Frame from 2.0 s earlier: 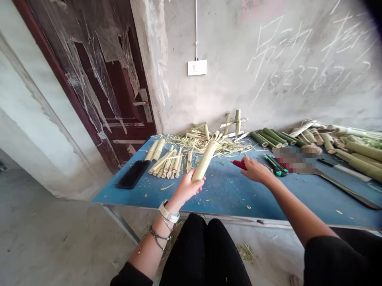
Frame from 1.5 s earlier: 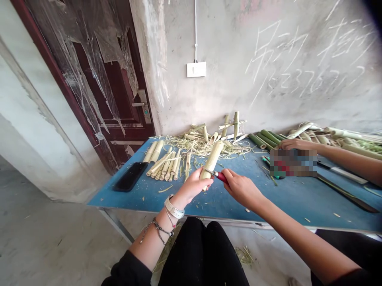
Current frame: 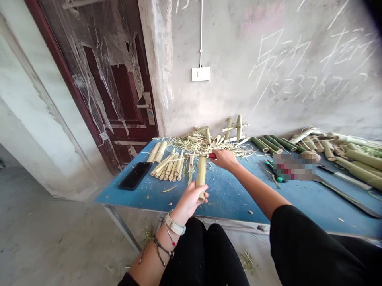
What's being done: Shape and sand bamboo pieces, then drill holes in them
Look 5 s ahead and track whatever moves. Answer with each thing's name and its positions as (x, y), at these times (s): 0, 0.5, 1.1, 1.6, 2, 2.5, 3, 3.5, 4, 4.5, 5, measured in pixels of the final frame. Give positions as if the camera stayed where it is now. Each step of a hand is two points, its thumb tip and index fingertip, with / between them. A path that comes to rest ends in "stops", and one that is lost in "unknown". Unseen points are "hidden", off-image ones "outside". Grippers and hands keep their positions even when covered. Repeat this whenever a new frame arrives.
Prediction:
thick peeled bamboo tube: (201, 178) (240, 201) (220, 174) (214, 164) (224, 174) (216, 170) (214, 170) (226, 169) (206, 170) (212, 175) (206, 171)
red-handled carving knife: (213, 156) (234, 151) (247, 153) (230, 181) (247, 155) (237, 177) (262, 185) (263, 189) (265, 186) (267, 182) (263, 182)
left hand: (210, 186)/(206, 183) (232, 216)/(230, 198) (218, 188)/(215, 175) (217, 186)/(215, 177) (217, 194)/(214, 177) (213, 180)/(209, 171) (216, 164)/(210, 150) (226, 183)/(222, 175) (207, 178)/(208, 177) (211, 190)/(208, 180) (208, 191)/(207, 179)
right hand: (213, 158)/(215, 156) (234, 152)/(237, 155) (237, 152)/(231, 146) (228, 180)/(230, 179) (244, 158)/(245, 160) (236, 182)/(240, 185) (253, 183)/(255, 190) (251, 187)/(254, 191) (253, 184)/(254, 184) (257, 181)/(264, 176) (255, 182)/(257, 179)

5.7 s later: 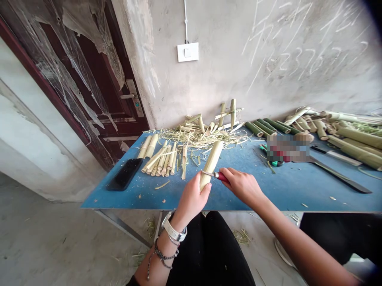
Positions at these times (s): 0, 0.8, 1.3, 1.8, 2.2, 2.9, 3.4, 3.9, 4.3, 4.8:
thick peeled bamboo tube: (210, 166) (206, 165) (212, 169) (226, 164) (209, 172) (211, 192) (197, 185) (200, 187) (217, 196) (204, 183)
red-handled carving knife: (221, 176) (218, 170) (240, 146) (275, 164) (245, 197) (227, 160) (205, 144) (228, 136) (223, 146) (221, 152)
left hand: (209, 182)/(208, 174) (205, 181)/(200, 171) (210, 186)/(206, 171) (199, 172)/(195, 162) (208, 161)/(207, 154) (224, 180)/(218, 178) (206, 170)/(202, 171) (212, 176)/(207, 175) (231, 186)/(224, 179) (214, 171)/(210, 169)
right hand: (218, 179)/(221, 178) (215, 171)/(219, 171) (234, 149)/(235, 150) (262, 166)/(259, 158) (230, 200)/(233, 190) (224, 158)/(228, 159) (204, 145)/(204, 146) (223, 139)/(225, 141) (221, 146)/(223, 147) (223, 151)/(223, 151)

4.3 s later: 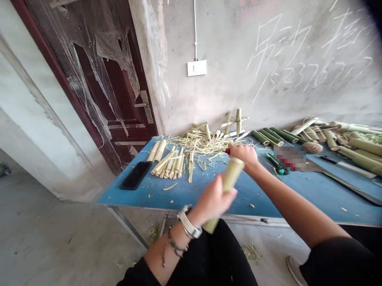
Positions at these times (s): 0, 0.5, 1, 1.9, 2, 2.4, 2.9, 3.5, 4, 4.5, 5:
thick peeled bamboo tube: (223, 195) (211, 183) (200, 182) (190, 185) (189, 187) (195, 184) (199, 181) (203, 172) (206, 173) (235, 229) (211, 190)
red-handled carving knife: (229, 151) (227, 156) (208, 146) (197, 147) (198, 147) (202, 148) (202, 150) (212, 150) (214, 151) (224, 151) (241, 151)
left hand: (236, 186)/(230, 180) (220, 172)/(216, 171) (207, 168)/(205, 170) (197, 170)/(197, 171) (197, 171)/(198, 172) (203, 169)/(200, 171) (203, 166)/(201, 169) (212, 162)/(209, 164) (214, 163)/(212, 165) (232, 190)/(228, 187) (225, 182)/(220, 178)
right hand: (227, 150)/(229, 152) (229, 154)/(229, 155) (208, 145)/(208, 145) (196, 144)/(196, 144) (197, 144)/(197, 144) (201, 147)/(201, 146) (201, 148)/(202, 148) (212, 151)/(212, 151) (214, 152)/(216, 153) unknown

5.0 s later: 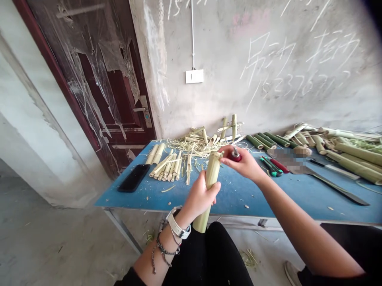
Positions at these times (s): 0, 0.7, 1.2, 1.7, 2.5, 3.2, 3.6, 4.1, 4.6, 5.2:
thick peeled bamboo tube: (207, 191) (214, 189) (200, 190) (199, 187) (195, 193) (215, 209) (204, 212) (191, 212) stops
red-handled carving knife: (235, 155) (242, 160) (224, 160) (211, 158) (211, 137) (213, 148) (202, 153) (206, 158) stops
left hand: (220, 183)/(216, 180) (221, 197)/(221, 192) (204, 195)/(204, 194) (206, 187)/(205, 187) (204, 191)/(205, 192) (215, 205)/(217, 203) (210, 217)/(210, 210) (196, 214)/(197, 210) (194, 213)/(196, 210) (195, 208)/(197, 206)
right hand: (220, 157)/(219, 152) (229, 158)/(228, 159) (217, 160)/(218, 163) (213, 163)/(218, 165) (212, 139)/(214, 142) (214, 151)/(216, 154) (205, 157)/(203, 154) (185, 160)/(185, 157) (186, 156)/(187, 157) (204, 141)/(201, 143)

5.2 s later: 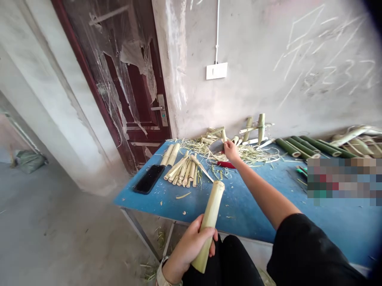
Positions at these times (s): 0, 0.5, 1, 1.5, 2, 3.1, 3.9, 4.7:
thick peeled bamboo tube: (208, 226) (252, 195) (251, 192) (245, 188) (246, 190) (243, 189) (244, 193) (243, 190)
gray sandpaper piece: (217, 146) (276, 193) (279, 188) (235, 192) (247, 186) (260, 174) (232, 201) (248, 182)
left hand: (216, 226)/(218, 223) (259, 200)/(251, 196) (247, 205)/(241, 196) (240, 204)/(231, 197) (237, 207)/(232, 199) (236, 207)/(231, 199) (235, 206)/(229, 200) (236, 202)/(230, 201)
right hand: (226, 144)/(222, 145) (289, 190)/(278, 188) (285, 195)/(279, 188) (256, 195)/(243, 188) (260, 193)/(242, 185) (273, 189)/(248, 178) (265, 195)/(238, 184) (268, 194)/(241, 181)

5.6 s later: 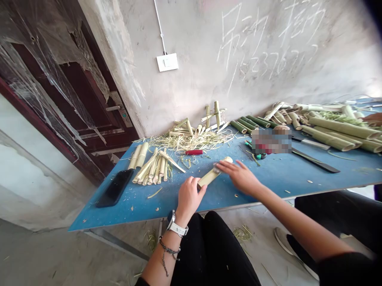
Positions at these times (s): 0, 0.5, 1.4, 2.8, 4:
gray sandpaper piece: (217, 168) (213, 172) (241, 147) (244, 149) (237, 134)
left hand: (205, 186)/(201, 180) (206, 188)/(201, 183) (205, 188)/(200, 184) (237, 157)/(232, 154) (216, 183)/(211, 170)
right hand: (232, 176)/(214, 168) (234, 171)/(215, 164) (248, 153)/(236, 144) (248, 153)/(240, 146) (240, 140)/(232, 137)

